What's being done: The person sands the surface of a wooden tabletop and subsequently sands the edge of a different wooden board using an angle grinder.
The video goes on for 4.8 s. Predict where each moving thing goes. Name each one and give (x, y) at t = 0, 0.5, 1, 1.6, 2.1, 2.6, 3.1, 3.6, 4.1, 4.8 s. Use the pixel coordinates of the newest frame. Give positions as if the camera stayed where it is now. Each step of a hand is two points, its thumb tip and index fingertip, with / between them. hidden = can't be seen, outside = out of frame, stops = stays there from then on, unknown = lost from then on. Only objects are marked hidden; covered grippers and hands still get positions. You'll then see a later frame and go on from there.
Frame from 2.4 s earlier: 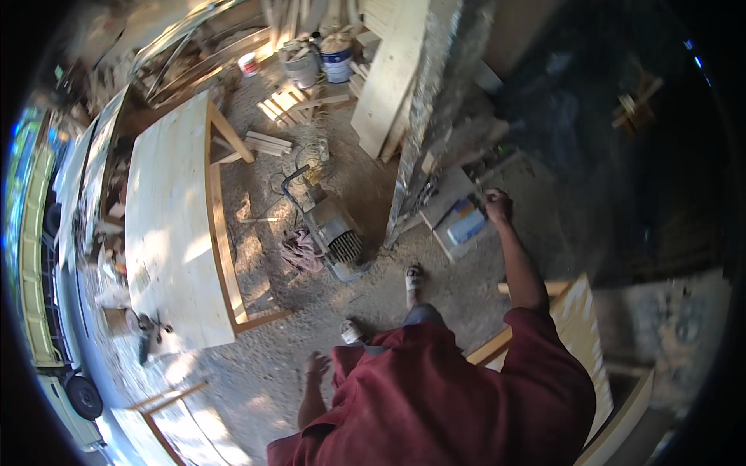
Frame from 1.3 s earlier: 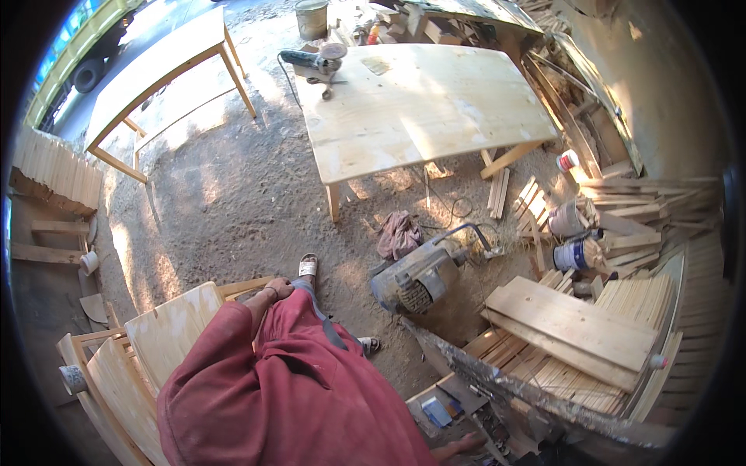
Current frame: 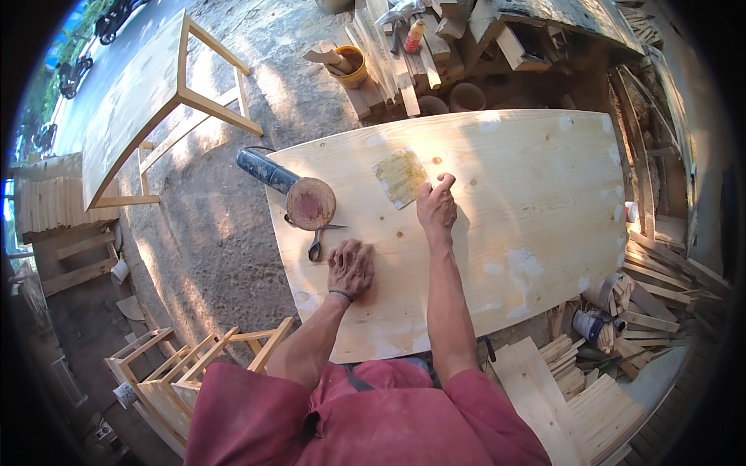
green lighter: hidden (419, 184) (466, 259) (427, 180) (427, 179) (423, 176) (443, 201) (450, 214) (436, 189) (436, 178)
right hand: (427, 184)/(442, 179) (418, 184)/(429, 169) (457, 252)/(479, 243) (427, 182)/(428, 159) (427, 184)/(426, 162) (424, 181)/(421, 159) (433, 203)/(449, 177) (443, 213)/(462, 192) (433, 195)/(437, 171) (435, 183)/(435, 160)

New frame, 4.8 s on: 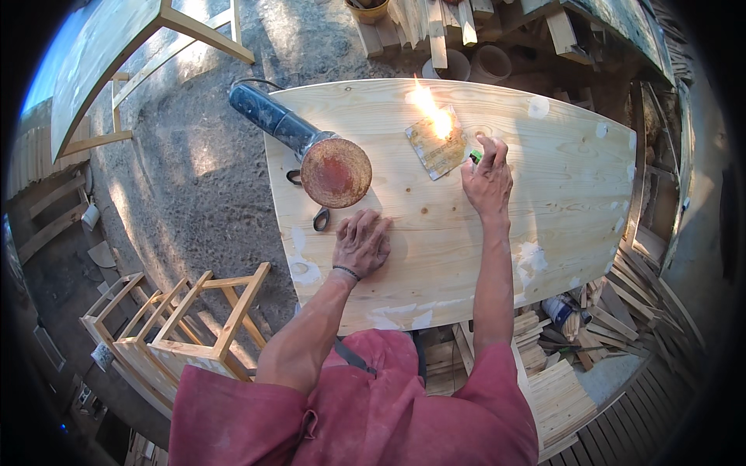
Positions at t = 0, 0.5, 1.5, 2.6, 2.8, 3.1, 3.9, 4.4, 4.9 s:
green lighter: (476, 156) (476, 166) (479, 170) (468, 165) (460, 164) (454, 161) (466, 143) (472, 159) (481, 177)
right hand: (471, 161)/(481, 137) (469, 167)/(486, 144) (469, 170)/(491, 150) (460, 164)/(481, 144) (454, 164)/(470, 140) (449, 165)/(459, 141) (462, 148)/(470, 123) (464, 160)/(482, 137) (471, 174)/(495, 155)

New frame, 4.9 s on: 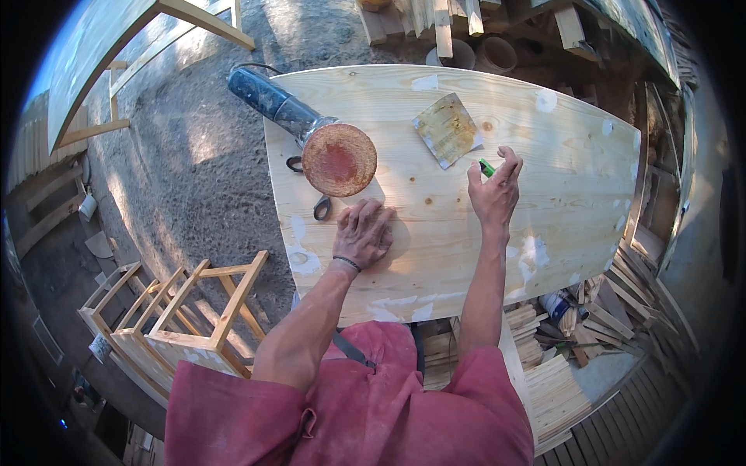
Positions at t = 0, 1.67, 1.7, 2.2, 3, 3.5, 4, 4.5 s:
green lighter: (487, 169) (479, 153) (479, 153) (477, 150) (473, 159) (472, 158) (406, 201) (381, 192)
right hand: (477, 165)/(503, 147) (471, 155)/(489, 132) (471, 155)/(488, 132) (472, 155)/(484, 133) (465, 160)/(481, 140) (463, 157)/(482, 140) (392, 201)/(413, 182) (380, 200)/(379, 182)

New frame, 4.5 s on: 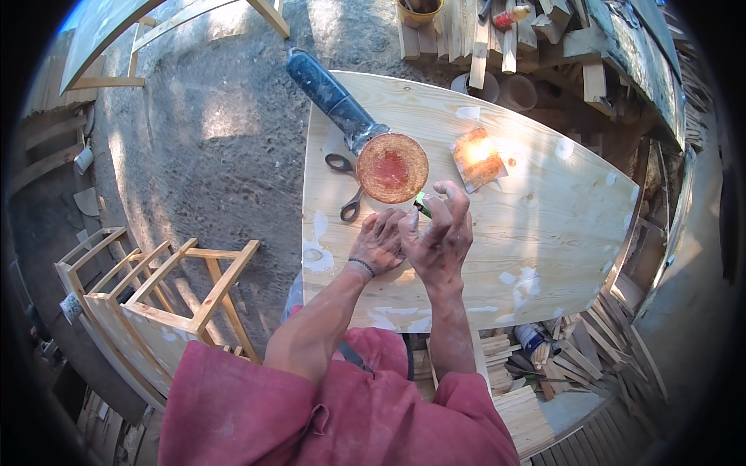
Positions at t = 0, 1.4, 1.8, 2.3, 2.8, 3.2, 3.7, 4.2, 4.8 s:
green lighter: (423, 205) (421, 200) (422, 191) (418, 167) (405, 171) (417, 203) (418, 213) (437, 203) (439, 180)
right hand: (416, 212)/(429, 196) (418, 209)/(420, 187) (414, 198)/(423, 174) (419, 178)/(411, 154) (410, 189)/(400, 166) (406, 207)/(418, 192) (407, 227)/(406, 213) (430, 216)/(436, 203) (432, 188)/(438, 168)

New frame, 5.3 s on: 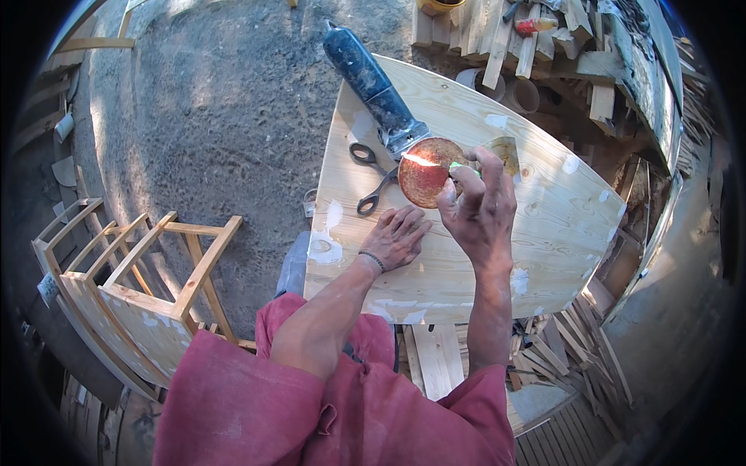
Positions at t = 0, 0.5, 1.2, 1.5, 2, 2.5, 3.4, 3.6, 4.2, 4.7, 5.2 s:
green lighter: (462, 170) (474, 192) (460, 194) (467, 190) (542, 211) (507, 185) (510, 222) (442, 300) hidden hidden hidden
left hand: (415, 246)/(428, 221) (415, 245)/(428, 222) (416, 245)/(425, 224) (414, 246)/(428, 222) (413, 245)/(426, 223) (409, 243)/(423, 223) (409, 244)/(422, 220) (409, 243)/(421, 219) (411, 226)/(422, 205) (409, 216)/(417, 202) (482, 140)/(500, 122)
right hand: (449, 186)/(456, 170) (462, 195)/(482, 181) (456, 207)/(466, 191) (456, 199)/(473, 184) (527, 205)/(560, 195) (499, 186)/(518, 170) (501, 213)/(517, 210) (438, 301)/(436, 299) (374, 346)/(375, 339) (391, 345)/(391, 336) (390, 356)/(393, 348)

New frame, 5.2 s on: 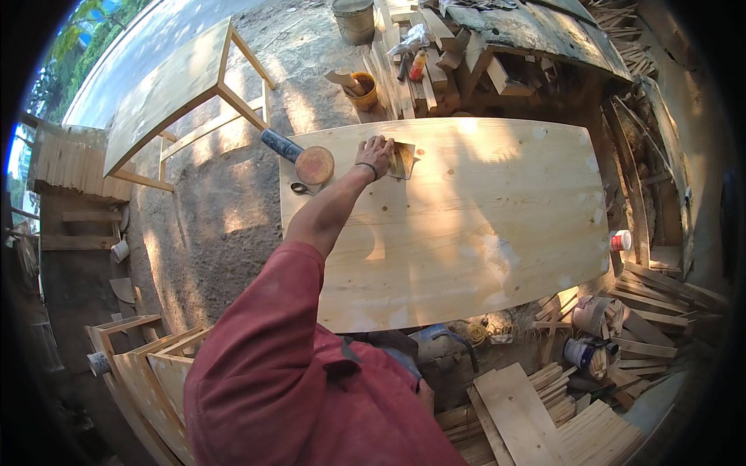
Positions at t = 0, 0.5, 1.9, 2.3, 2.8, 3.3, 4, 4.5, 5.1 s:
square sandpaper sheet: (400, 160) (392, 231) (253, 250) (295, 194) (320, 174) (327, 175) stops
left hand: (386, 155)/(391, 137) (370, 232)/(371, 233) (235, 250)/(237, 244) (279, 186)/(284, 179) (306, 165)/(309, 158) (310, 164)/(314, 155) (313, 163)/(312, 152) (313, 162)/(315, 157) (313, 163)/(322, 163)
right hand: (410, 386)/(416, 380) (446, 319)/(458, 307) (260, 248)/(266, 246) (305, 206)/(315, 196) (328, 184)/(339, 183) (333, 184)/(344, 186) (335, 184)/(345, 186) (336, 186)/(345, 189) (340, 178)/(335, 193)

